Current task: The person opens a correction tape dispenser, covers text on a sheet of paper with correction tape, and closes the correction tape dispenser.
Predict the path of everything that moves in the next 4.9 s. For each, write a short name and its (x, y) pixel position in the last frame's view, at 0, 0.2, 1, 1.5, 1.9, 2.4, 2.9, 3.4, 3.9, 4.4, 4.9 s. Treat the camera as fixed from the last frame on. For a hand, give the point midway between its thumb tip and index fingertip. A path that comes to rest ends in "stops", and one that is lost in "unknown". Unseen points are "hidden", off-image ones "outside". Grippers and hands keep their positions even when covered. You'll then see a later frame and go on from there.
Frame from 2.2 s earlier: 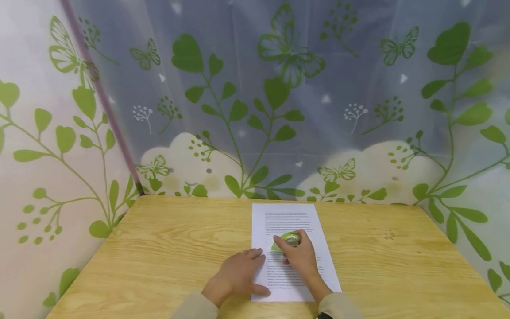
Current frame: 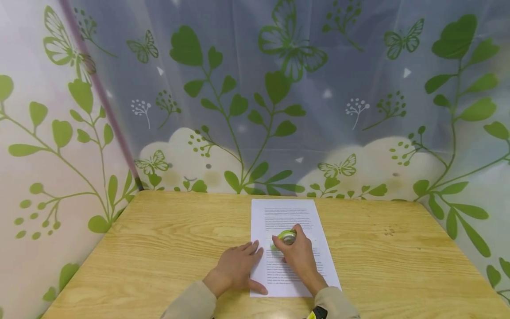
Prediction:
green correction tape dispenser: (286, 238) (287, 238) (295, 239) (300, 238) (305, 239) (310, 239) (313, 239) (317, 239) (322, 239) (331, 239) (335, 240)
right hand: (279, 233) (280, 233) (288, 233) (292, 233) (297, 234) (302, 234) (305, 234) (308, 234) (312, 234) (320, 234) (325, 234)

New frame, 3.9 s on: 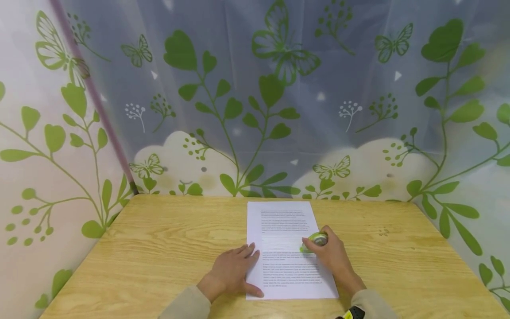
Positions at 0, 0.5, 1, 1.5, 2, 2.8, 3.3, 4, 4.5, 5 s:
green correction tape dispenser: (317, 240) (327, 241) (330, 241) (332, 241) (338, 239) (279, 240) (279, 242) (277, 242) (279, 242) (282, 242)
right hand: (308, 236) (316, 235) (321, 236) (322, 236) (329, 228) (273, 232) (272, 235) (271, 236) (272, 237) (275, 237)

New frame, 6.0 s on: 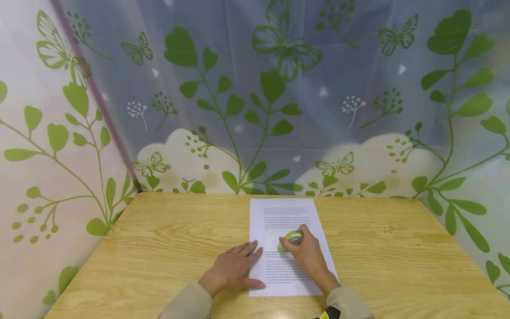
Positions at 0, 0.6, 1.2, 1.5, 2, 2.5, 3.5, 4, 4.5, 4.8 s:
green correction tape dispenser: (293, 239) (297, 239) (302, 240) (303, 240) (306, 240) (309, 240) (320, 240) (322, 240) (329, 240) (331, 240)
right hand: (286, 234) (289, 235) (294, 236) (296, 236) (298, 236) (301, 236) (311, 235) (313, 235) (319, 235) (322, 235)

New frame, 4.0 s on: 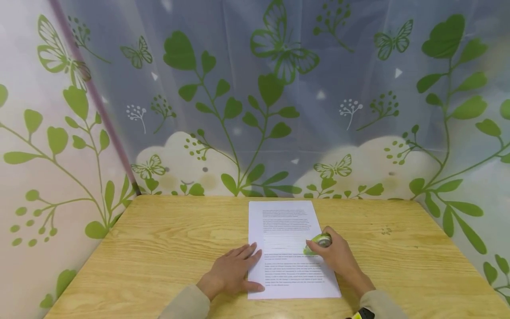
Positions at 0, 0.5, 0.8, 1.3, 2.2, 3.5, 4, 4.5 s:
green correction tape dispenser: (320, 242) (327, 242) (330, 242) (332, 242) (342, 238) (280, 244) (278, 244) (284, 244)
right hand: (311, 237) (317, 237) (320, 237) (323, 236) (333, 227) (274, 236) (272, 238) (276, 238)

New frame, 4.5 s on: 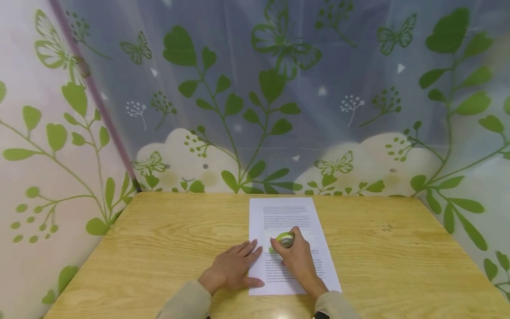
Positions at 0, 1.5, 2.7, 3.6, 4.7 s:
green correction tape dispenser: (284, 241) (298, 241) (308, 240) (316, 241) (326, 241)
right hand: (277, 235) (290, 236) (300, 236) (307, 236) (315, 236)

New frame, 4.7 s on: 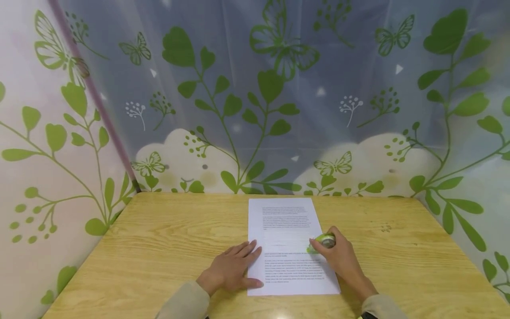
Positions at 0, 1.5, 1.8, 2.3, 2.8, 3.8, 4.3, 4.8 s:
green correction tape dispenser: (324, 242) (335, 242) (345, 240) (337, 240) (288, 241) (280, 244) (281, 243) (286, 244)
right hand: (314, 236) (324, 237) (336, 231) (328, 229) (282, 232) (273, 236) (274, 238) (279, 238)

